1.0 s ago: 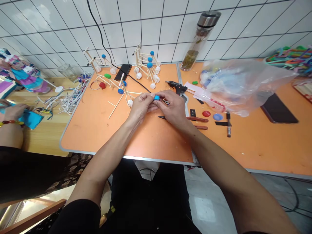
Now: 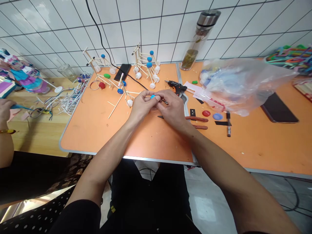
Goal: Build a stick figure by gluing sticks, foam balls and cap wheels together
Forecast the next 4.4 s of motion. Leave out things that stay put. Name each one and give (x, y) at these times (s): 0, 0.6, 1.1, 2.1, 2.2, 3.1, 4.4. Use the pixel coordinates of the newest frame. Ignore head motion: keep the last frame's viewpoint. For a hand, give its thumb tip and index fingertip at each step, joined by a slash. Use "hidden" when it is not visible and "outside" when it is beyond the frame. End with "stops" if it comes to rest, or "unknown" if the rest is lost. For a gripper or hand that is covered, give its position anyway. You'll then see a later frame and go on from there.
blue bottle-cap wheel: (153, 97) (155, 96) (156, 97) (158, 94) (157, 94) (157, 95) (143, 86)
left hand: (161, 95)/(155, 96) (156, 89)/(153, 96) (156, 90)/(153, 97) (160, 90)/(156, 94) (160, 91)/(156, 94) (157, 90)/(154, 97) (137, 99)/(139, 96)
right hand: (157, 101)/(152, 98) (155, 100)/(154, 96) (155, 99)/(153, 97) (156, 96)/(155, 95) (156, 96)/(155, 95) (156, 99)/(154, 93) (140, 89)/(140, 86)

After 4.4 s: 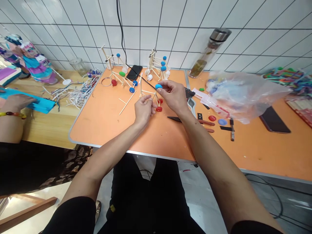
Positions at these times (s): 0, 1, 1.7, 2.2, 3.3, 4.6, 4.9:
left hand: (151, 98)/(152, 96) (153, 95)/(157, 97) (152, 96)/(157, 96) (152, 95)/(156, 96) (151, 95)/(155, 95) (152, 98)/(155, 97) (155, 100)/(154, 88)
right hand: (156, 89)/(155, 86) (155, 93)/(153, 90) (155, 97)/(154, 89) (154, 92)/(154, 92) (157, 96)/(156, 92) (156, 94)/(154, 92) (155, 93)/(154, 93)

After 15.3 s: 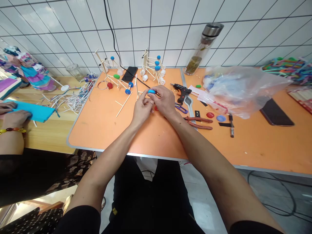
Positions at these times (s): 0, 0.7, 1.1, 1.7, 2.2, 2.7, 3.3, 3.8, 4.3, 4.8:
right hand: (150, 93)/(147, 93) (149, 95)/(148, 89) (152, 95)/(150, 93) (153, 91)/(153, 89) (152, 90)/(151, 91) (151, 91)/(151, 92) stops

